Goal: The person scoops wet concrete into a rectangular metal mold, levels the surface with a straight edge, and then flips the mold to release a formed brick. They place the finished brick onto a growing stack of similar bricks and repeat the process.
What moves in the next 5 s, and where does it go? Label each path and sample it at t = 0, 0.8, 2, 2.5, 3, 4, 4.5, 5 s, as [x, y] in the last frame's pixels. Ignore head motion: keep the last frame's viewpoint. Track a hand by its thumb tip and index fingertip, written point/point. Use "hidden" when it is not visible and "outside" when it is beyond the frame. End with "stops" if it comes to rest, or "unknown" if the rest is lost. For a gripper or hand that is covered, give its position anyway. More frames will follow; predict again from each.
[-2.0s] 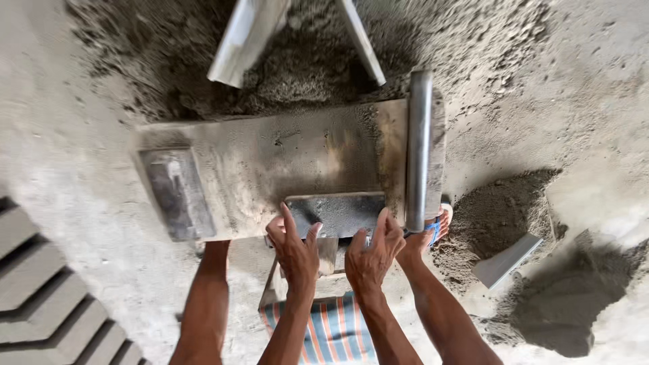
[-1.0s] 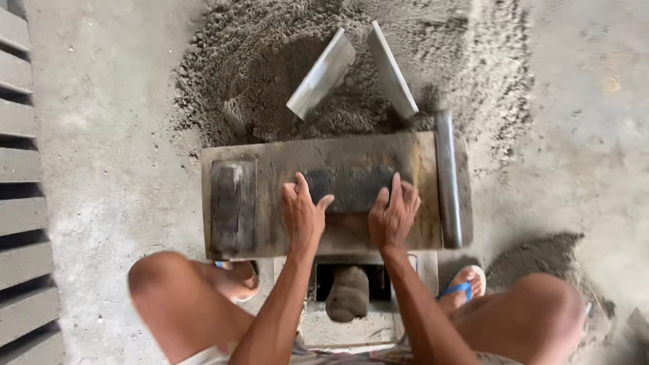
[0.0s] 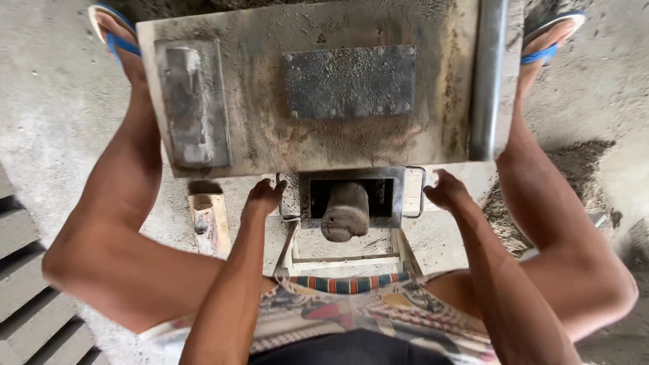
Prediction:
rectangular metal brick mold with handles: [351, 199] [355, 195] [357, 83] stops
metal scoop blade: outside outside outside outside outside outside outside [358, 41]
metal scoop blade: outside outside outside outside outside outside outside [371, 137]
left hand: [286, 191]/[271, 191] [226, 170]/[247, 191] outside outside outside outside outside [304, 50]/[310, 49]
right hand: [427, 198]/[432, 180] [488, 170]/[462, 195] outside outside outside outside outside [433, 126]/[412, 131]

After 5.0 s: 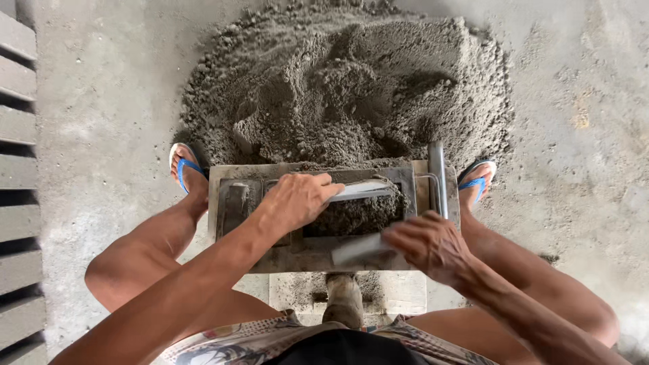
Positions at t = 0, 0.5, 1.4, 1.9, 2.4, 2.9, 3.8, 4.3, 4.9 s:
metal scoop blade: [355, 191] [313, 94] [290, 120] [315, 182] [363, 191] [308, 155] [363, 199] [251, 207] [345, 95]
metal scoop blade: [363, 249] [333, 139] [325, 153] [386, 170] [355, 271] [381, 170] [356, 237] [450, 234] [376, 99]
left hand: [327, 202]/[329, 200] [301, 112]/[299, 110] [284, 156]/[279, 147] [313, 231]/[306, 215] [332, 202]/[349, 193] [293, 201]/[295, 180] [333, 213]/[357, 202] [257, 226]/[250, 218] [335, 110]/[332, 110]
right hand: [398, 248]/[387, 250] [353, 136]/[354, 138] [355, 160]/[345, 155] [408, 208]/[397, 192] [398, 262]/[379, 262] [416, 190]/[399, 186] [394, 234]/[380, 234] [446, 245]/[447, 257] [386, 128]/[393, 116]

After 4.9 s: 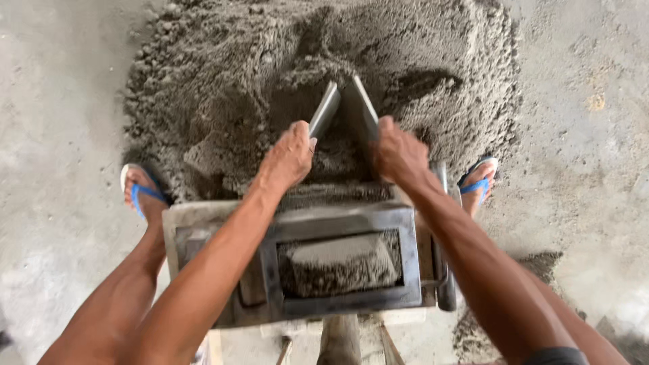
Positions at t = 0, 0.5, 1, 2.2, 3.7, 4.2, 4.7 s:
metal scoop blade: [323, 114] [314, 127] stops
metal scoop blade: [363, 112] [377, 125] stops
steel pipe: [444, 243] [444, 243] [444, 243] [444, 243] outside outside [381, 344]
wooden tamper block with handle: hidden [195, 346] [195, 346] outside [345, 305] [335, 271] [335, 274]
left hand: [311, 143]/[308, 138] [235, 255]/[250, 249] [66, 301]/[79, 285] outside [357, 349]/[331, 271] [322, 320]/[305, 254] [327, 315]/[306, 255]
right hand: [379, 156]/[387, 139] [442, 265]/[443, 247] [225, 295]/[239, 292] outside/[149, 343] outside [381, 358]/[382, 356] [371, 342]/[369, 347]

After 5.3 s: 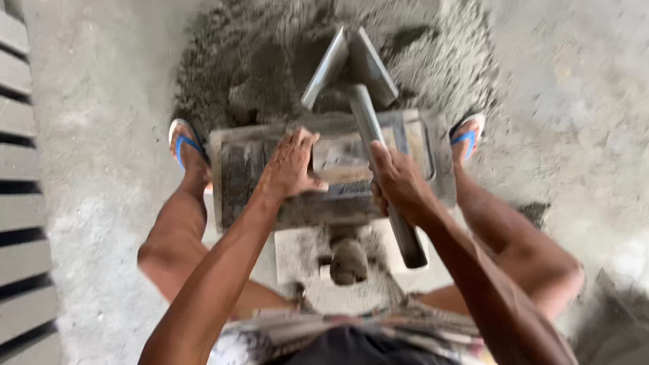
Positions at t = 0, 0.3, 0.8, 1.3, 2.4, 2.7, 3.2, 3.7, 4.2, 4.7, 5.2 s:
steel pipe: [387, 174] [379, 176] [378, 198] [395, 197] [421, 145] stops
flat metal leveling trowel: hidden hidden hidden hidden hidden hidden hidden hidden hidden [561, 292] [478, 338]
wooden tamper block with handle: [343, 155] [346, 150] [342, 160] [342, 160] [260, 134] [133, 233] [200, 281] [211, 273] [221, 265] stops
left hand: [332, 187]/[321, 138] [336, 192]/[320, 139] [332, 191]/[321, 141] [335, 190]/[323, 139] [263, 175]/[249, 135] [130, 257]/[105, 244] [200, 280]/[173, 271] [319, 144]/[315, 123] [420, 172]/[407, 139] outside/[625, 250] outside/[608, 328]
right hand: [379, 147]/[374, 176] [390, 157]/[379, 179] [373, 171]/[368, 196] [396, 167]/[383, 196] [268, 161]/[262, 122] [120, 257]/[99, 235] [182, 280]/[166, 266] [371, 163]/[377, 144] [475, 176]/[467, 162] [563, 288]/[566, 293] [472, 339]/[477, 345]

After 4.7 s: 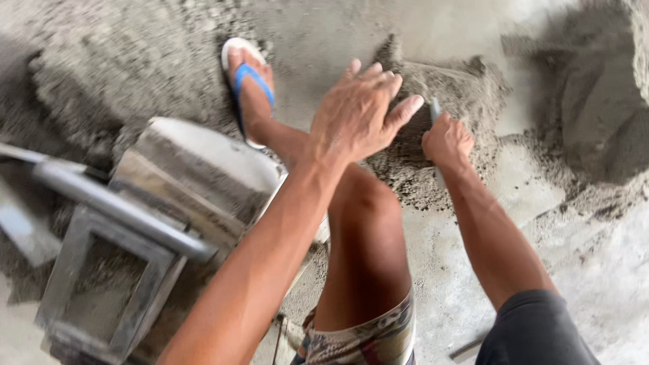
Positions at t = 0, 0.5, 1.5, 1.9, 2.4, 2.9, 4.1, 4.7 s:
flat metal leveling trowel: [437, 137] [428, 228] [506, 111] [153, 241] [78, 246] [59, 359] [20, 302] [25, 331]
left hand: [415, 106]/[390, 97] [533, 159]/[484, 153] [376, 134]/[352, 84] [13, 335]/[0, 305] outside/[14, 340] outside outside/[11, 344] outside
right hand: [434, 132]/[443, 132] [421, 237]/[433, 234] [484, 150]/[505, 143] [180, 269]/[180, 247] [104, 270]/[120, 236] [65, 359]/[38, 318] [31, 305]/[26, 281] [37, 353]/[48, 325]

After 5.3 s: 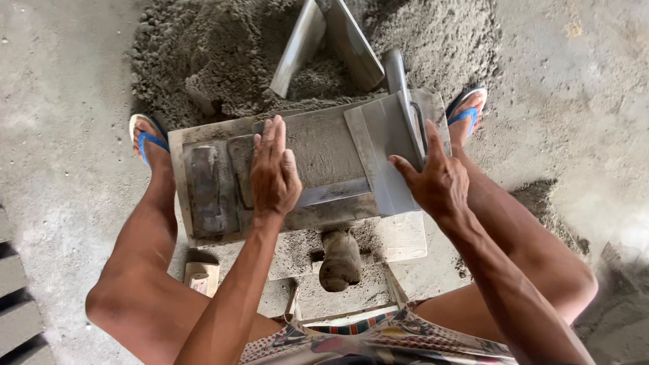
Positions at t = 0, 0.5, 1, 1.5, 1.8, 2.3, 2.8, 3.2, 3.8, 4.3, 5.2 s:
steel pipe: [408, 117] [408, 117] [408, 117] [408, 117] [408, 117] [408, 117] [408, 117] [408, 117] [408, 117] [410, 135] [425, 184]
flat metal leveling trowel: [390, 154] [399, 98] [371, 132] [282, 164] [303, 127] outside [597, 270] hidden hidden hidden hidden
metal press lid with handle: [209, 189] [209, 189] [209, 189] [209, 189] [209, 189] [209, 189] [209, 189] [209, 189] [195, 195] [338, 159] [332, 156]
left hand: [290, 156]/[284, 126] [289, 155]/[284, 123] [285, 154]/[281, 125] [259, 160]/[255, 129] [210, 112]/[254, 72] outside [597, 202]/[592, 186] [312, 152]/[314, 138] [208, 177]/[180, 188] [357, 181]/[341, 148] [369, 174]/[351, 133]
right hand: [390, 162]/[426, 131] [408, 113]/[421, 101] [375, 149]/[395, 141] [287, 190]/[298, 180] [321, 165]/[324, 155] outside [626, 227]/[615, 232] [365, 177]/[357, 160] [412, 164]/[415, 153] [437, 158]/[425, 170] [441, 172]/[438, 164]

